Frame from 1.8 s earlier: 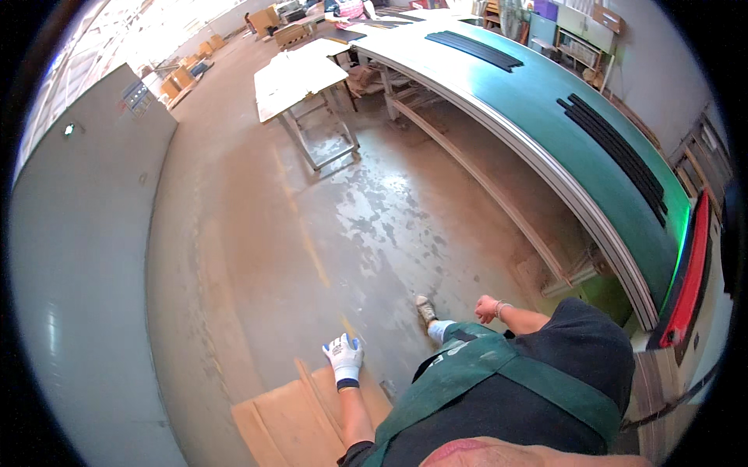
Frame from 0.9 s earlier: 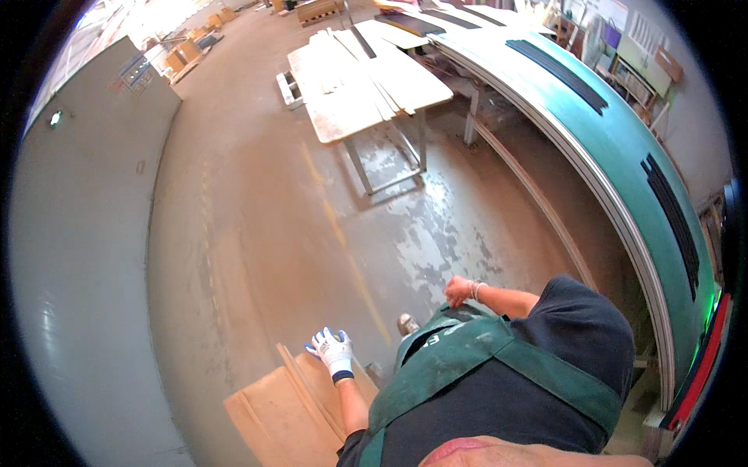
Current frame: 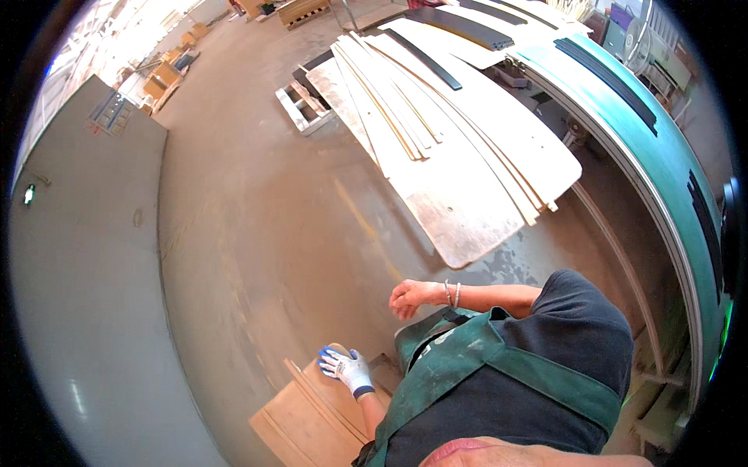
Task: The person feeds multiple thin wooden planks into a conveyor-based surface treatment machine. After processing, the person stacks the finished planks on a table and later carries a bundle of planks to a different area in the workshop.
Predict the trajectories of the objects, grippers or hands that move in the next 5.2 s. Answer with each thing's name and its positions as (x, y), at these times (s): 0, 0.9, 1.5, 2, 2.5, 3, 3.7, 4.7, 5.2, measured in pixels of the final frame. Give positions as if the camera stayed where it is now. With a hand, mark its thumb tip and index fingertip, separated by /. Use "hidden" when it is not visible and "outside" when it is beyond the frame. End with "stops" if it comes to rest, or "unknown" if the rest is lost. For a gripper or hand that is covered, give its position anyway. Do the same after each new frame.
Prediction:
wheeled cart with wooden top: (316, 418) (203, 288) (183, 209) (177, 173) (182, 141) (190, 129) (200, 102) (215, 77) hidden
left hand: (352, 352)/(325, 351) (249, 238)/(232, 239) (224, 190)/(219, 188) (218, 159)/(213, 158) (216, 128)/(213, 127) (216, 104)/(214, 105) (228, 74)/(226, 74) (244, 68)/(242, 65) (259, 89)/(264, 85)
right hand: (394, 305)/(393, 309) (290, 197)/(292, 203) (265, 134)/(266, 137) (242, 124)/(243, 127) (241, 107)/(241, 109) (255, 86)/(257, 89) (253, 79)/(255, 80) (261, 85)/(263, 87) (258, 102)/(259, 105)

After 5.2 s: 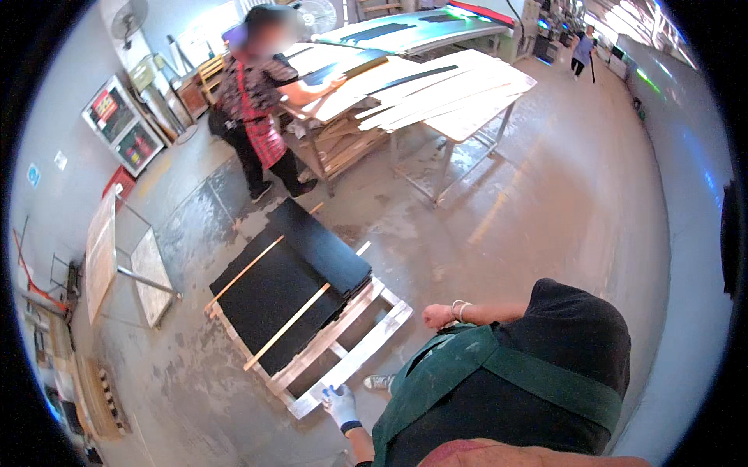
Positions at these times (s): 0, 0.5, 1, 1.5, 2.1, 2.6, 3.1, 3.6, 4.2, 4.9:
long black plank: (414, 77) (414, 77) (414, 77) (420, 81) (463, 50) (543, 59) (563, 61) (567, 60) (562, 54) hidden
left hand: (347, 388)/(332, 386) (443, 297)/(443, 291) (429, 104)/(423, 87) (409, 90)/(401, 82) (460, 61)/(451, 56) (543, 61)/(542, 63) (552, 68)/(553, 70) (535, 84)/(535, 89) (524, 83)/(523, 86) (507, 83)/(509, 87)
right hand: (427, 327)/(431, 326) (520, 258)/(519, 262) (523, 182)/(520, 187) (554, 210)/(555, 211) (563, 145)/(562, 146) (536, 75)/(532, 79) (559, 71)/(558, 71) (564, 65)/(563, 65) (563, 63)/(557, 63) (537, 90)/(537, 92)

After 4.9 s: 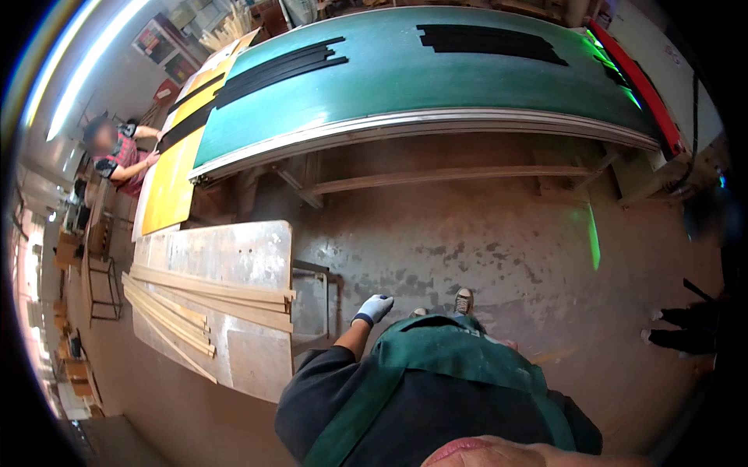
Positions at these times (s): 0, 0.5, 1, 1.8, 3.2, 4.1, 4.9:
left hand: (392, 300)/(389, 309) (409, 300)/(406, 308) (406, 307)/(404, 313) (406, 302)/(404, 308) (365, 348)/(367, 353) (377, 381)/(377, 381) (352, 390)/(353, 391)
right hand: (494, 343)/(494, 344) (514, 297)/(512, 299) (505, 301)/(504, 305) (501, 307)/(498, 312) (450, 300)/(449, 304) (478, 345)/(476, 348) (448, 357)/(449, 360)

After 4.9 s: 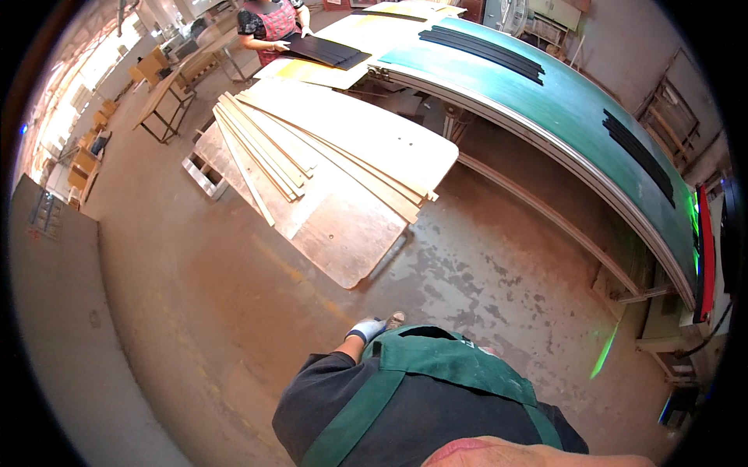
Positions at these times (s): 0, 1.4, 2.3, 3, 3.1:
right hand: (475, 350)/(474, 353) (455, 350)/(457, 350) (451, 342)/(451, 356) (446, 329)/(448, 328) (442, 324)/(444, 321)

